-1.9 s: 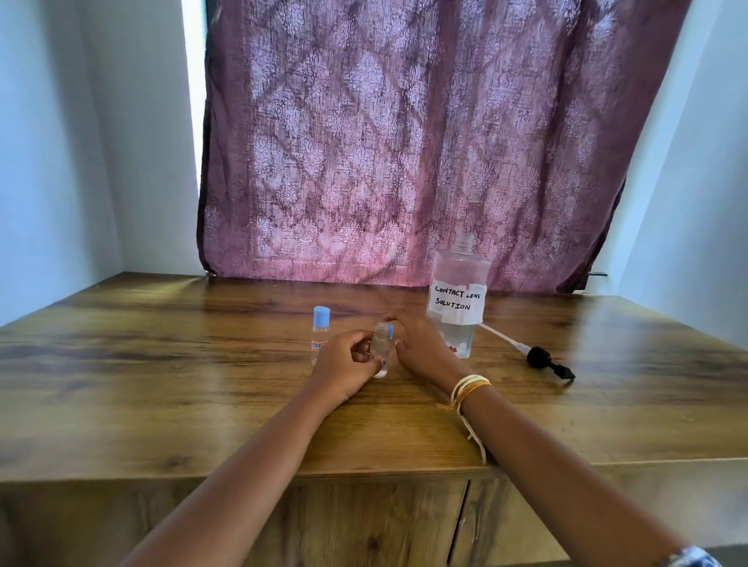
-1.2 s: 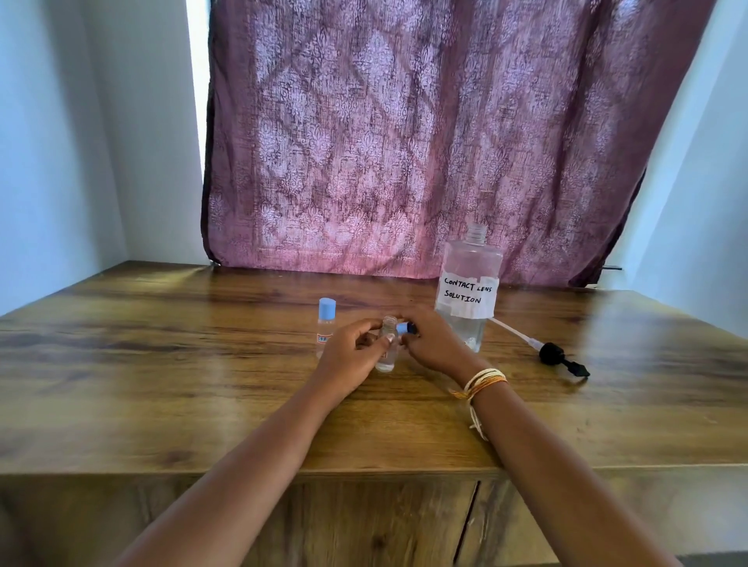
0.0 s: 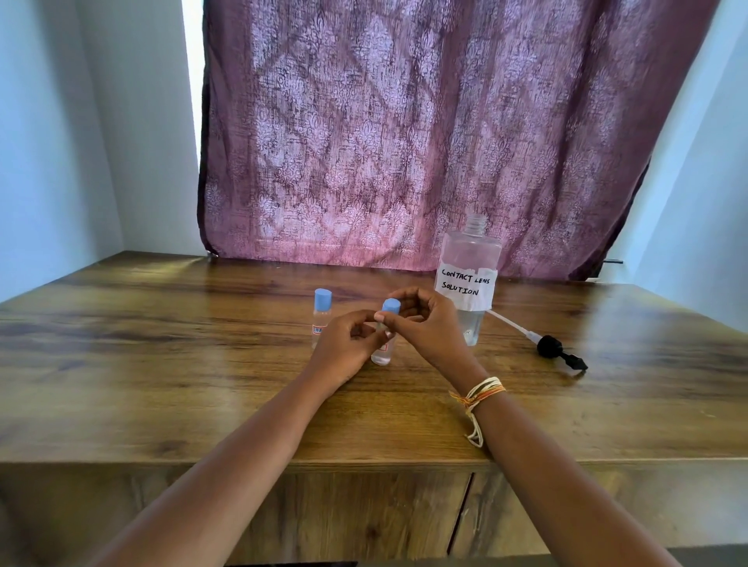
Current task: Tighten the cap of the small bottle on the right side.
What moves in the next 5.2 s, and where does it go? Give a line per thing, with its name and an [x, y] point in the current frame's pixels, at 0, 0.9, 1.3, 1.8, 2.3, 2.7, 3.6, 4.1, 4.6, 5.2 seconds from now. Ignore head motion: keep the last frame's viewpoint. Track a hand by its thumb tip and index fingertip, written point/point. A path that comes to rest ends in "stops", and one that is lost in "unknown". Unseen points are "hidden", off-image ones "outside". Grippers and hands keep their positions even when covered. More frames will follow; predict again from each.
small clear bottle: [383, 341] [386, 341] [386, 342] [386, 342] [387, 343] [387, 344] [386, 345] [381, 342] [383, 334] [383, 317]
small blue cap: [390, 307] [388, 310] [390, 311] [390, 311] [390, 312] [390, 313] [391, 313] [384, 311] [386, 307] [386, 293]
left hand: [392, 328]/[392, 316] [393, 333]/[392, 318] [395, 332]/[394, 316] [395, 332]/[393, 317] [396, 335]/[395, 323] [397, 334]/[396, 323] [392, 337]/[393, 321] [389, 332]/[388, 318] [389, 336]/[374, 308] [377, 341]/[379, 332]
right hand: [377, 319]/[391, 297] [393, 320]/[394, 287] [391, 315]/[397, 278] [391, 320]/[391, 283] [394, 321]/[391, 287] [386, 316]/[392, 285] [388, 321]/[386, 297] [382, 333]/[382, 304] [381, 349]/[385, 330] [377, 340]/[387, 326]

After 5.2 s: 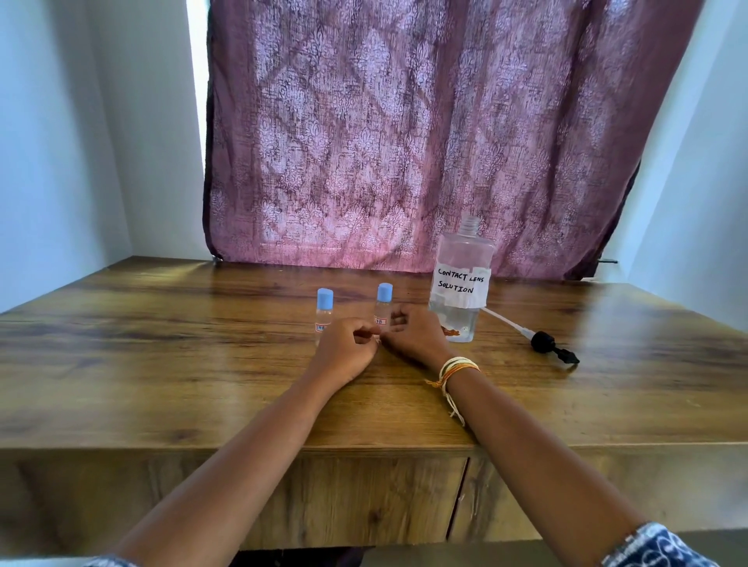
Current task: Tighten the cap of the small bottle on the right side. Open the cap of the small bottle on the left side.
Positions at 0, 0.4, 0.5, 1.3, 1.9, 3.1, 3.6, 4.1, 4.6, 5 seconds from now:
left hand: [377, 338]/[379, 329] [348, 349]/[354, 345] [330, 344]/[332, 339] [331, 316]/[325, 319] [335, 323]/[335, 317] stops
right hand: [377, 338]/[386, 324] [380, 368]/[384, 345] [364, 367]/[371, 341] [302, 308]/[313, 302] [313, 310]/[320, 299] [311, 314]/[324, 274] [316, 312]/[326, 276] [317, 307]/[331, 278] [319, 307]/[329, 280] [319, 306]/[327, 283]

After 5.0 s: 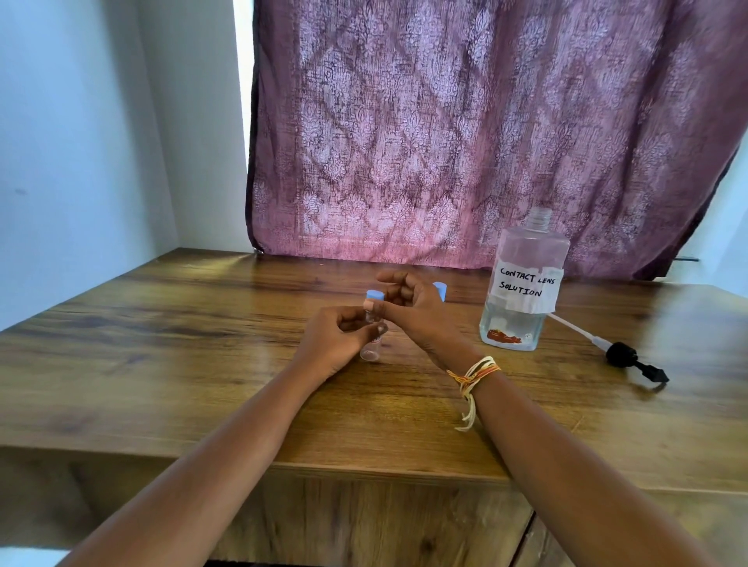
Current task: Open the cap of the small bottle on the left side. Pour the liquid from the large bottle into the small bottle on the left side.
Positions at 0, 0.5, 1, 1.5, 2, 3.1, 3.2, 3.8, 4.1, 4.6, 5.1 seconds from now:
small clear bottle: [372, 336] [371, 335] [363, 331] [364, 329] [384, 341] [431, 343] [432, 344] [433, 347] stops
small blue cap: [374, 297] [378, 292] [377, 300] [371, 308] [365, 315] stops
large clear bottle labeled contact lens solution: [525, 284] [525, 284] [525, 284] [525, 284] [525, 284] [522, 290] [523, 292] [521, 295] [515, 304] stops
left hand: [385, 326]/[382, 316] [385, 326]/[380, 316] [375, 324]/[371, 314] [373, 322]/[375, 316] [396, 334]/[392, 329] [445, 333]/[443, 327] [445, 335]/[443, 329] [445, 331]/[447, 328] [443, 331]/[446, 320] stops
right hand: [368, 307]/[376, 282] [370, 304]/[380, 284] [383, 307]/[373, 294] [370, 314]/[362, 304] [439, 322]/[430, 317] [505, 255]/[520, 245] [503, 259]/[526, 246] [478, 311]/[506, 262] [466, 319]/[486, 276] [463, 318]/[477, 278] [465, 316]/[478, 279]

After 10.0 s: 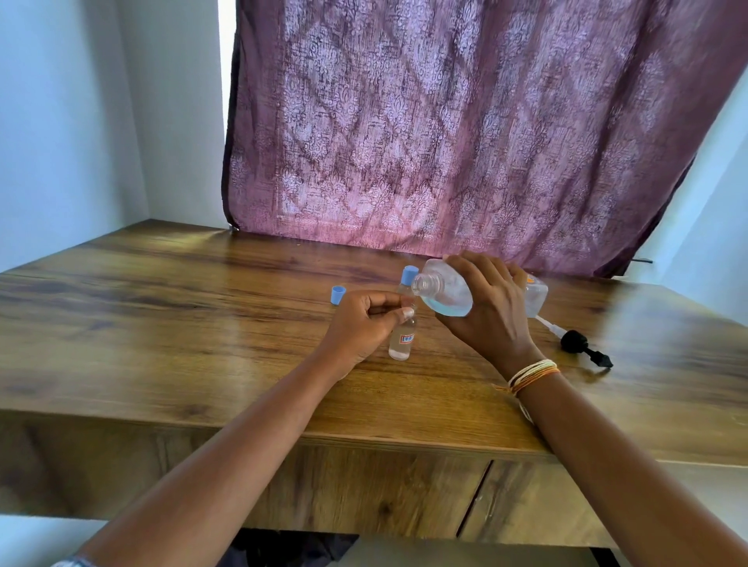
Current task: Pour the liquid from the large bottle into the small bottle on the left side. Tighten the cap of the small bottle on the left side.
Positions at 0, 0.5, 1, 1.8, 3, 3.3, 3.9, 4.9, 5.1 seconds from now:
small clear bottle: [402, 333] [403, 333] [403, 333] [404, 332] [341, 321] stops
small blue cap: [338, 295] [338, 295] [338, 295] [338, 295] [338, 295] [345, 288] [358, 274] [346, 294] [344, 293]
large clear bottle labeled contact lens solution: [479, 289] [484, 273] stops
left hand: [407, 312]/[411, 302] [411, 312]/[413, 301] [413, 316]/[414, 302] [413, 325]/[409, 307] [348, 318]/[344, 300] [352, 320]/[347, 300] [354, 321]/[349, 303] stops
right hand: [428, 299]/[449, 263] [457, 254]/[495, 218] [465, 247]/[481, 232] [466, 329]/[491, 285] [344, 307]/[329, 281] [339, 308]/[341, 308] [358, 273]/[359, 272] [345, 291]/[344, 266] [351, 299]/[344, 274]

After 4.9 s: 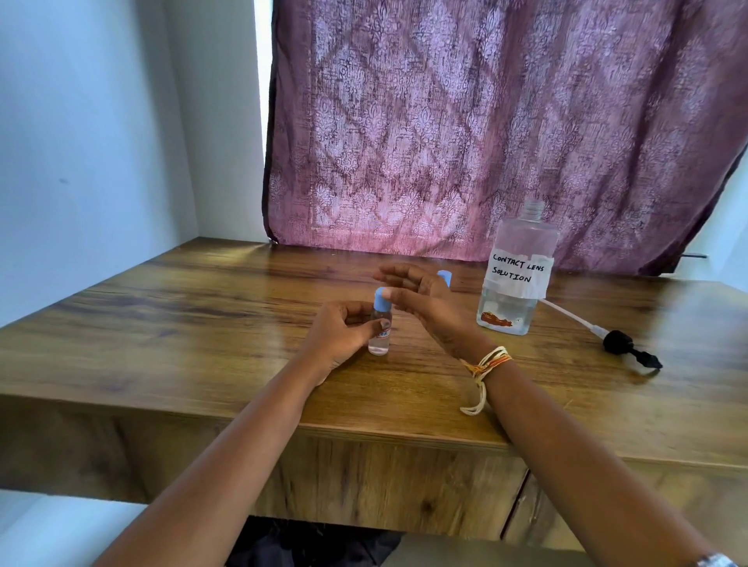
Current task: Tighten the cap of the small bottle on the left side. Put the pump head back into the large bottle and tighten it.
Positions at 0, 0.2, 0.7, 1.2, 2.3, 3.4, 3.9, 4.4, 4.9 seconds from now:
small clear bottle: [380, 331] [378, 331] [380, 332] [379, 332] [378, 331] [387, 318] [400, 307] stops
small blue cap: [382, 299] [381, 299] [382, 299] [382, 299] [381, 299] [389, 291] [403, 280] stops
left hand: [391, 322]/[388, 311] [390, 321]/[388, 310] [389, 324]/[389, 312] [389, 323]/[389, 311] [384, 321]/[385, 308] [395, 337]/[384, 328] [406, 321]/[399, 308] [434, 311]/[404, 269] [535, 255]/[506, 221]
right hand: [381, 297]/[379, 273] [387, 305]/[379, 281] [384, 309]/[382, 273] [382, 311]/[385, 268] [379, 311]/[381, 284] [438, 319]/[449, 318] [436, 318]/[441, 313] [459, 328]/[457, 332] [595, 333]/[604, 327]

